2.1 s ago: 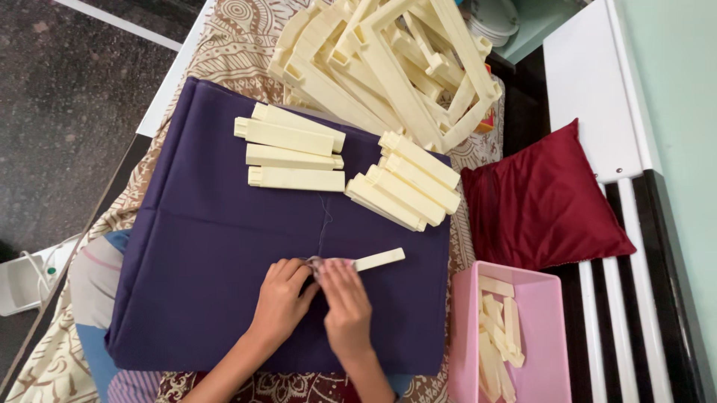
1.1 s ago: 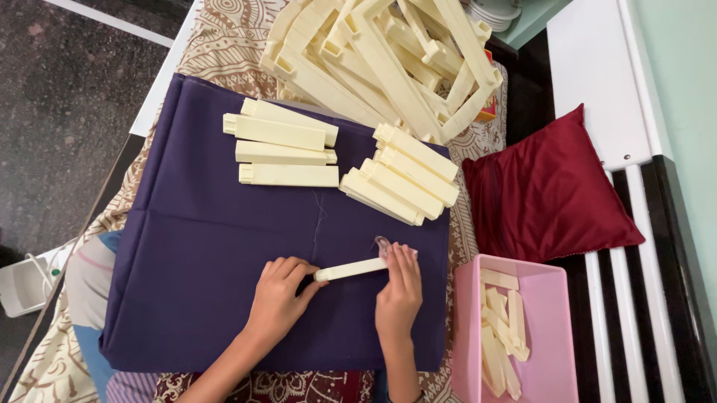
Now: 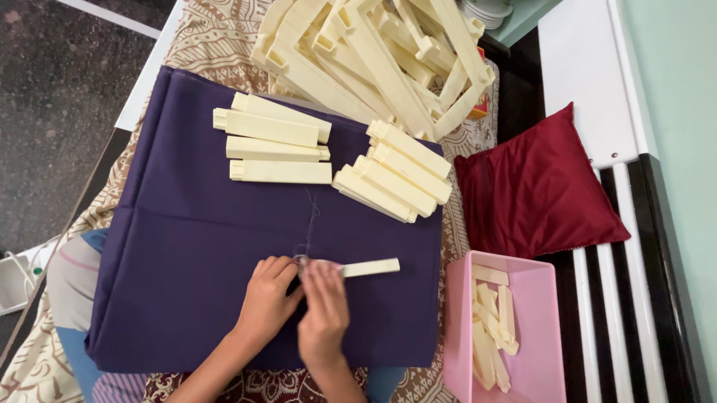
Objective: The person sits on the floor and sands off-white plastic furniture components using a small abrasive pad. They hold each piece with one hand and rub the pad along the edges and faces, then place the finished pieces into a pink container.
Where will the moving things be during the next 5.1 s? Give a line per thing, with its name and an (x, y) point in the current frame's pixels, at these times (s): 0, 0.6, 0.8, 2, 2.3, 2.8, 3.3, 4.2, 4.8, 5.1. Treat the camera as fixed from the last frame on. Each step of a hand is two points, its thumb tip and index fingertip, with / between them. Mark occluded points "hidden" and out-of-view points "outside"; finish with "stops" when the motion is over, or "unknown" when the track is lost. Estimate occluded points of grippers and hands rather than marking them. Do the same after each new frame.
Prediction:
pink and grey abrasive pad: (314, 266) (408, 260) (401, 261) (373, 245) (318, 265) (309, 276) (405, 248) (299, 296) (335, 246) (368, 239)
off-white plastic leg piece: (354, 269) (350, 260) (349, 260) (345, 262) (349, 258) (352, 259) (347, 256) (349, 254) (346, 245) (341, 245)
left hand: (304, 285)/(300, 272) (322, 284)/(304, 263) (323, 290)/(317, 261) (319, 288)/(314, 262) (313, 288)/(306, 271) (306, 285)/(299, 243) (319, 284)/(315, 268) (302, 281)/(296, 245) (313, 278)/(303, 256) (310, 277)/(300, 257)
right hand: (317, 282)/(309, 267) (407, 265)/(422, 246) (400, 266)/(415, 247) (384, 268)/(380, 241) (332, 274)/(317, 260) (320, 288)/(316, 267) (398, 250)/(402, 233) (316, 292)/(307, 275) (344, 255)/(335, 241) (366, 251)/(363, 230)

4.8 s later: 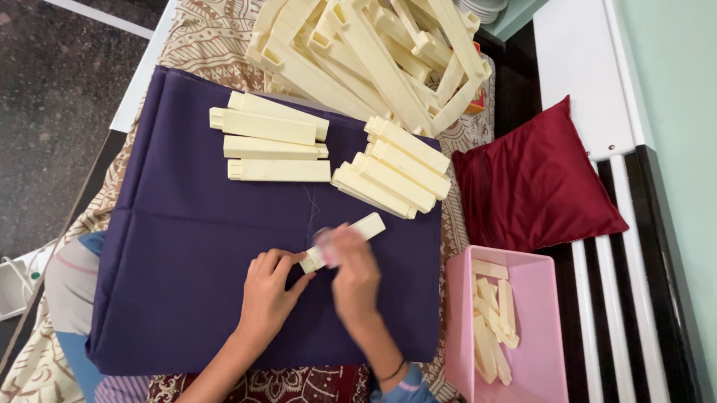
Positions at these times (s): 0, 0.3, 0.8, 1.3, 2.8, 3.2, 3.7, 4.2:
pink and grey abrasive pad: (332, 243) (365, 235) (335, 275) (323, 259) (363, 229) (385, 214) (369, 250) (384, 263)
off-white plastic leg piece: (343, 242) (339, 242) (343, 236) (346, 235) (345, 245) (344, 241) (497, 316) (494, 283)
off-white plastic leg piece: (394, 181) (394, 181) (394, 181) (394, 181) (394, 181) (394, 181) (394, 181) (411, 190)
left hand: (310, 275)/(301, 254) (308, 275)/(297, 255) (311, 277)/(303, 251) (312, 278)/(303, 257) (322, 288)/(311, 274) (313, 278)/(305, 274) (471, 331)/(461, 325) (381, 204)/(389, 171)
right hand: (341, 252)/(332, 238) (363, 248)/(360, 226) (340, 274)/(332, 255) (329, 271)/(317, 254) (367, 250)/(353, 230) (388, 224)/(380, 219) (374, 261)/(369, 239) (386, 274)/(383, 255)

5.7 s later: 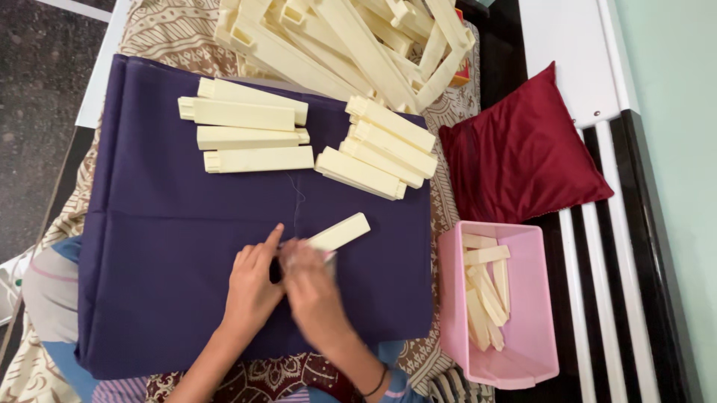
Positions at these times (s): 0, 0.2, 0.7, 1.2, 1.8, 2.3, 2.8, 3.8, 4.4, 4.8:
pink and grey abrasive pad: (305, 256) (300, 273) (313, 234) (326, 224) (355, 223) (365, 219) (358, 217) (345, 217) (353, 218) (308, 241)
left hand: (283, 272)/(278, 225) (287, 269)/(276, 222) (291, 269)/(285, 231) (295, 266)/(285, 232) (294, 270)/(289, 238) (295, 270)/(288, 235) (294, 270)/(283, 247) (290, 267)/(284, 253) (292, 263)/(284, 247) (292, 272)/(284, 240)
right hand: (294, 277)/(289, 260) (290, 285)/(273, 271) (298, 267)/(302, 232) (329, 255)/(314, 222) (347, 246)/(342, 214) (362, 243)/(353, 213) (357, 242)/(347, 213) (352, 235)/(344, 217) (368, 240)/(356, 212) (314, 263)/(298, 239)

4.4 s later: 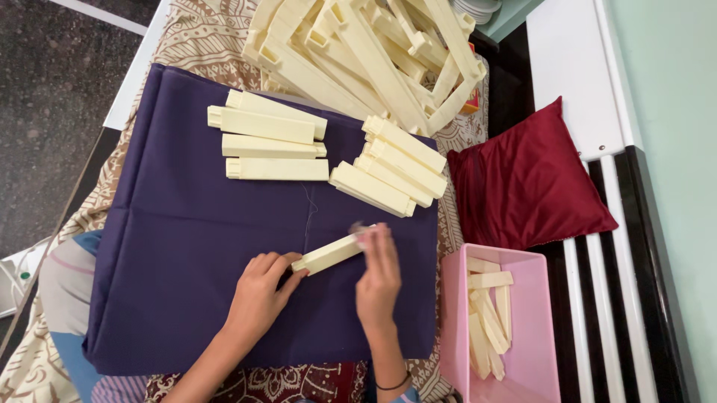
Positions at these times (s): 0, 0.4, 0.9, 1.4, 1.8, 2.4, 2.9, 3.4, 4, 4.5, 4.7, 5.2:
pink and grey abrasive pad: (366, 234) (321, 253) (339, 238) (370, 227) (292, 270) (318, 245) (327, 237) (364, 220) (361, 215) (336, 233) (360, 225) (348, 226)
left hand: (304, 273)/(298, 257) (303, 282)/(299, 251) (305, 280)/(296, 249) (304, 280)/(294, 243) (293, 283)/(294, 239) (304, 275)/(298, 259) (306, 275)/(298, 260) (305, 276)/(298, 263) (303, 276)/(297, 262) (304, 277)/(296, 263) (302, 279)/(296, 264) (297, 266)/(287, 254)
right hand: (379, 257)/(370, 229) (325, 276)/(313, 251) (344, 261)/(332, 232) (379, 252)/(371, 224) (306, 286)/(293, 266) (325, 264)/(318, 241) (339, 256)/(323, 240) (367, 251)/(356, 219) (373, 241)/(361, 213) (352, 254)/(335, 231) (367, 249)/(353, 221) (362, 248)/(349, 222)

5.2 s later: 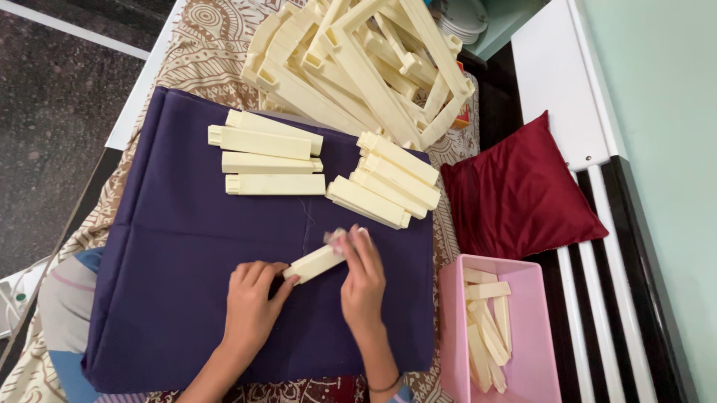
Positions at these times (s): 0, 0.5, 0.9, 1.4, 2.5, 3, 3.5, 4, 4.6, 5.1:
pink and grey abrasive pad: (344, 238) (303, 270) (317, 250) (324, 247) (312, 260) (360, 239) (309, 282) (293, 289) (348, 249) (286, 293)
off-white plastic leg piece: (324, 259) (327, 257) (327, 258) (326, 258) (328, 257) (328, 263) (337, 264) (339, 267) (338, 272) (344, 284)
left hand: (294, 280)/(284, 268) (295, 289)/(284, 261) (299, 289)/(285, 262) (298, 291)/(284, 261) (296, 289)/(289, 276) (295, 294)/(287, 284) (297, 294)/(286, 284) (293, 291)/(286, 271) (309, 296)/(300, 274) (294, 298)/(288, 250)
right hand: (358, 260)/(344, 235) (325, 284)/(307, 265) (336, 278)/(321, 251) (337, 264)/(325, 244) (312, 273)/(304, 257) (365, 260)/(357, 241) (328, 291)/(320, 267) (309, 300)/(301, 278) (348, 276)/(346, 247) (288, 305)/(280, 283)

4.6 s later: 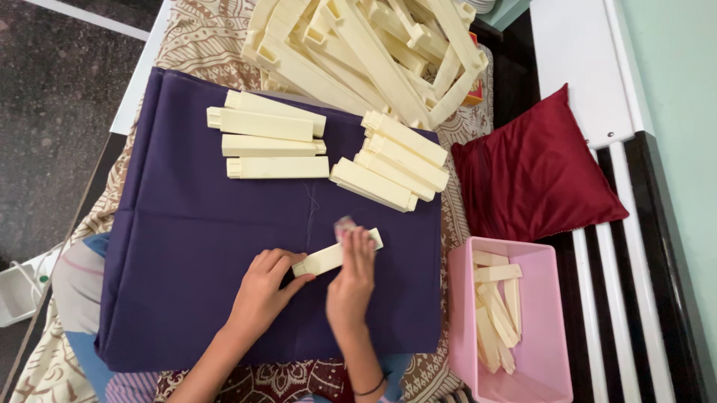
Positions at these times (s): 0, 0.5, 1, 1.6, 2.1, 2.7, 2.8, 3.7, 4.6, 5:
pink and grey abrasive pad: (351, 232) (287, 275) (379, 231) (375, 230) (318, 247) (376, 264) (349, 263) (351, 258) (386, 259) (386, 245)
off-white plastic leg piece: (337, 254) (344, 266) (341, 254) (343, 264) (345, 265) (356, 260) (420, 302) (495, 349) stops
off-white plastic leg piece: (261, 124) (261, 124) (261, 124) (261, 124) (261, 124) (261, 124) (261, 124) (267, 126) (312, 250) (359, 259)
left hand: (310, 278)/(301, 256) (296, 280)/(289, 232) (310, 276)/(306, 260) (305, 276)/(306, 264) (299, 276)/(294, 247) (333, 309)/(328, 284) (399, 351)/(402, 327) (290, 157)/(273, 109) (315, 275)/(306, 238) (355, 277)/(361, 244)
right hand: (350, 259)/(348, 230) (289, 286)/(281, 265) (381, 256)/(373, 230) (380, 253)/(378, 228) (319, 269)/(309, 244) (369, 269)/(375, 244) (359, 272)/(357, 251) (368, 262)/(360, 244) (396, 260)/(399, 240) (384, 267)/(380, 239)

